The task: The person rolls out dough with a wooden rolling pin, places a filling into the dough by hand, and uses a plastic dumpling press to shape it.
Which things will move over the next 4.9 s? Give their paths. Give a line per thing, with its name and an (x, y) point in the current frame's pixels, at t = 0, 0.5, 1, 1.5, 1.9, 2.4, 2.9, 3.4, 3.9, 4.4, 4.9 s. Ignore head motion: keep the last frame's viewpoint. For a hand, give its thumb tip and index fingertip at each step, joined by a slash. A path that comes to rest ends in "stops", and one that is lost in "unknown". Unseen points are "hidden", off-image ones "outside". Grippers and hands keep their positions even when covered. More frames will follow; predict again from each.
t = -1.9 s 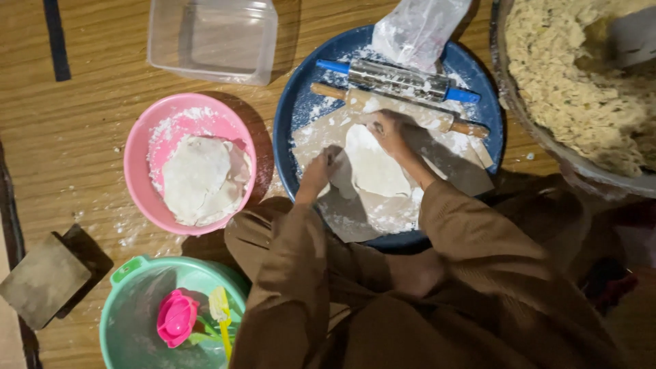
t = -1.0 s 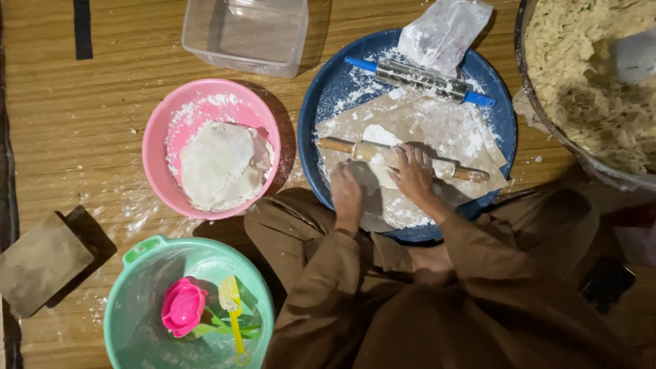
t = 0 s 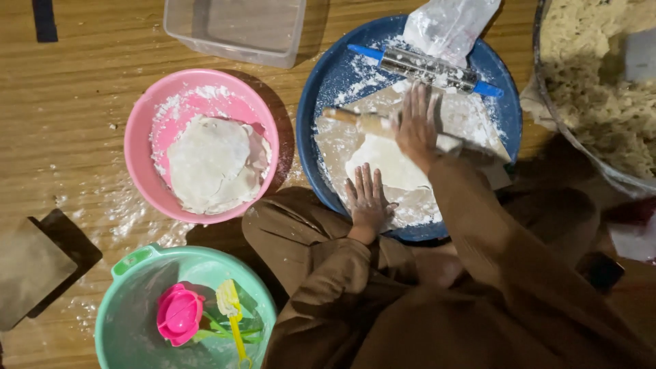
wooden rolling pin: (412, 133) (408, 138) (406, 139) (399, 151) (396, 157) (394, 157) (402, 132) (397, 157) (427, 116) (431, 108) (430, 107)
flat sheet of dough: (388, 163) (388, 163) (388, 163) (388, 163) (388, 163) (388, 163) (388, 163) (388, 163) (389, 156) (398, 152) (392, 149)
left hand: (398, 208)/(377, 171) (396, 207)/(377, 170) (394, 207)/(375, 169) (392, 206)/(373, 171) (388, 208)/(360, 179) (390, 212)/(363, 184) (387, 215)/(364, 186) (388, 215)/(365, 189) (403, 193)/(374, 163) (401, 188)/(370, 156) (384, 209)/(360, 185)
right hand: (392, 115)/(407, 88) (389, 123)/(411, 92) (379, 137)/(399, 104) (372, 166)/(384, 132) (372, 180)/(385, 145) (375, 183)/(386, 150) (393, 144)/(396, 118) (393, 173)/(386, 155) (427, 130)/(427, 102) (410, 115)/(422, 95) (364, 191)/(353, 174)

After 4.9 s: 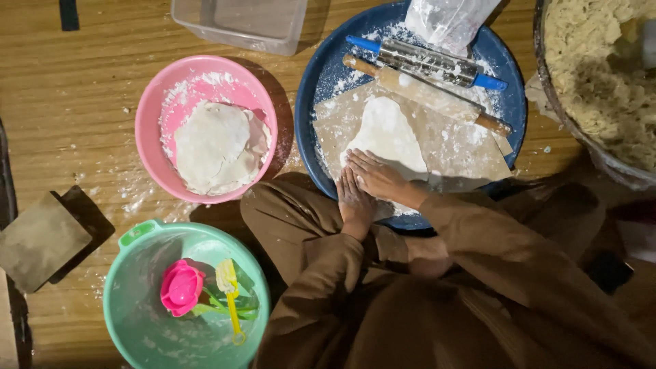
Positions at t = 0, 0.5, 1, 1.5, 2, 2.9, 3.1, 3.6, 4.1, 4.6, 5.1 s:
left hand: (378, 199)/(356, 175) (381, 203)/(354, 171) (381, 197)/(356, 163) (374, 195)/(345, 166) (369, 190)/(347, 167) (380, 181)/(372, 155) (375, 177)/(366, 154) (378, 174)/(360, 152) (381, 182)/(359, 155) (377, 181)/(358, 154) (359, 167)/(347, 147)
right hand: (358, 179)/(348, 162) (363, 163)/(355, 144) (364, 175)/(354, 156) (366, 181)/(359, 161) (390, 173)/(385, 150) (386, 179)/(383, 152) (377, 178)/(374, 151) (374, 160)/(366, 135) (361, 156)/(357, 132) (364, 165)/(355, 143) (383, 117)/(385, 97)

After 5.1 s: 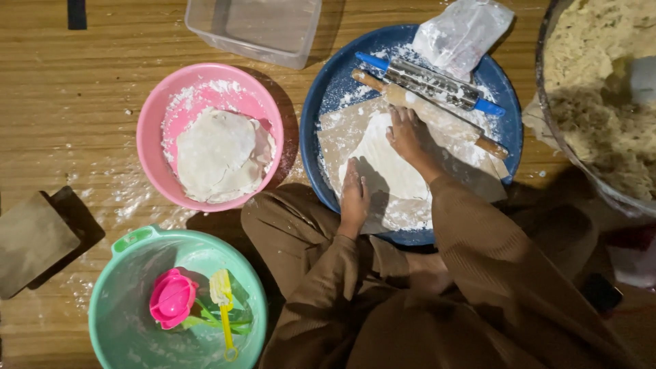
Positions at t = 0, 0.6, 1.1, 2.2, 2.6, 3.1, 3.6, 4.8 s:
flat sheet of dough: (387, 161) (381, 160) (383, 162) (380, 171) (380, 173) (383, 186) (399, 214) (421, 192)
left hand: (364, 179)/(353, 159) (358, 175)/(354, 162) (357, 176)/(354, 166) (370, 150)/(398, 156) (389, 162)/(399, 167) (388, 184)/(399, 181) (399, 218)/(416, 215) (392, 220)/(415, 219)
right hand: (387, 131)/(390, 111) (381, 130)/(389, 118) (384, 127)/(394, 115) (399, 165)/(394, 153) (400, 177)/(396, 167) (380, 197)/(377, 188) (410, 227)/(396, 222) (443, 185)/(435, 195)

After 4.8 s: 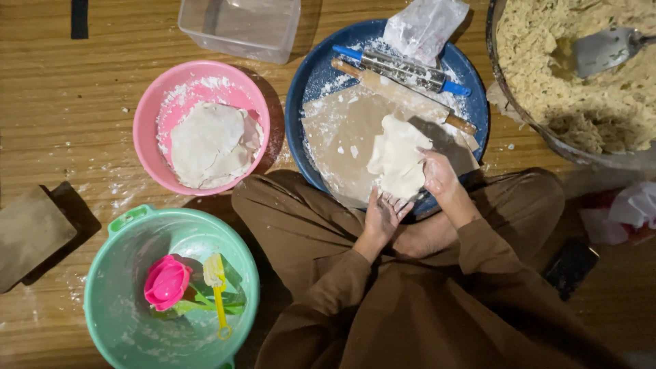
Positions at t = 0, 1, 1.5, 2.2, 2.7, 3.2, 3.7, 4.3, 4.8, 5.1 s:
flat sheet of dough: (399, 159) (381, 145) (375, 147) (365, 147) (360, 142) stops
pink plastic dumpling press: (167, 283) (167, 283) (167, 283) (167, 283) (167, 283) (169, 276) (141, 235) (413, 159) stops
left hand: (374, 185)/(395, 185) (357, 132)/(383, 122) (347, 131)/(370, 125) (322, 139)/(332, 140) (246, 164)/(230, 161) (172, 287)/(143, 317) (158, 239)/(129, 249) (389, 169)/(384, 153) (398, 151)/(396, 146) (392, 156)/(401, 156)
right hand: (412, 138)/(406, 148) (430, 107)/(405, 114) (393, 142)/(390, 145) (386, 176)/(388, 171) (391, 176)/(391, 172) (388, 179)/(384, 175) (409, 160)/(410, 157) (434, 151)/(436, 143) (437, 144)/(441, 140) (398, 175)/(404, 151)

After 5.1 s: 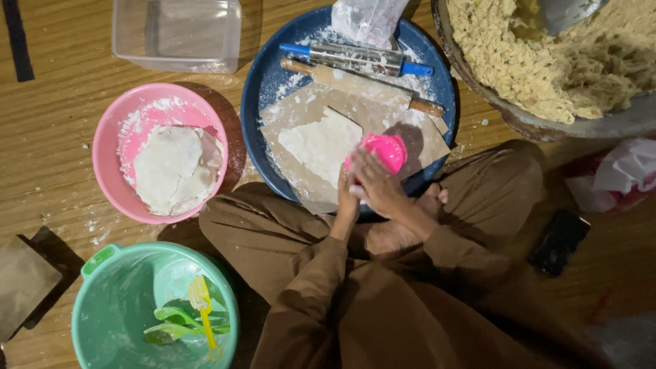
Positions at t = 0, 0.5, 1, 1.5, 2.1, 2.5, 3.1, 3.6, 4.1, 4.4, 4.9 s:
pink plastic dumpling press: (380, 156) (387, 160) (395, 163) (384, 170) stops
plastic bag of flour: (367, 19) (367, 19) outside (285, 65) (283, 95) (292, 80) (306, 83) outside outside (366, 5) (350, 6)
left hand: (350, 165)/(360, 162) (370, 164)/(374, 163) (377, 176)/(378, 170) (332, 159)/(342, 163) (330, 158)/(341, 163) (330, 159)/(340, 161) (329, 159)/(338, 163) (328, 157)/(336, 156) (325, 154)/(333, 153) stops
right hand: (359, 184)/(360, 159) (410, 59)/(410, 66) outside (279, 38)/(289, 52) (287, 74)/(259, 72) (310, 67)/(296, 70) (330, 66)/(310, 61) (363, 5)/outside outside (382, 19)/(385, 6) (356, 5)/outside

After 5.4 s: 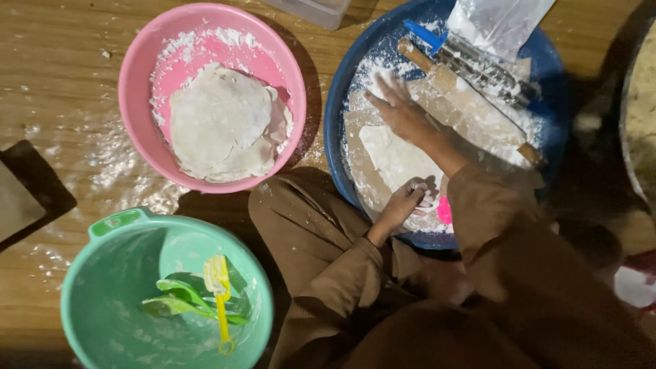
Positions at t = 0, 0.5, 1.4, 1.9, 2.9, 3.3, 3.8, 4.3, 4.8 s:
pink plastic dumpling press: (445, 210) (445, 210) (494, 189) (509, 192) (481, 191) (482, 198) (540, 216) (385, 188) (383, 201)
left hand: (428, 185)/(427, 183) (442, 201)/(438, 208) (480, 209)/(464, 196) (487, 198)/(455, 174) (459, 190)/(457, 178) (471, 195)/(463, 177) (544, 238)/(561, 228) (392, 199)/(370, 187) (374, 202)/(369, 197)
right hand: (385, 109)/(367, 89) (433, 107)/(439, 98) (495, 184)/(498, 177) (555, 191)/(549, 181) (470, 210)/(489, 182) (479, 232)/(479, 212) (568, 207)/(569, 199) (471, 179)/(484, 164) (424, 150)/(438, 135)

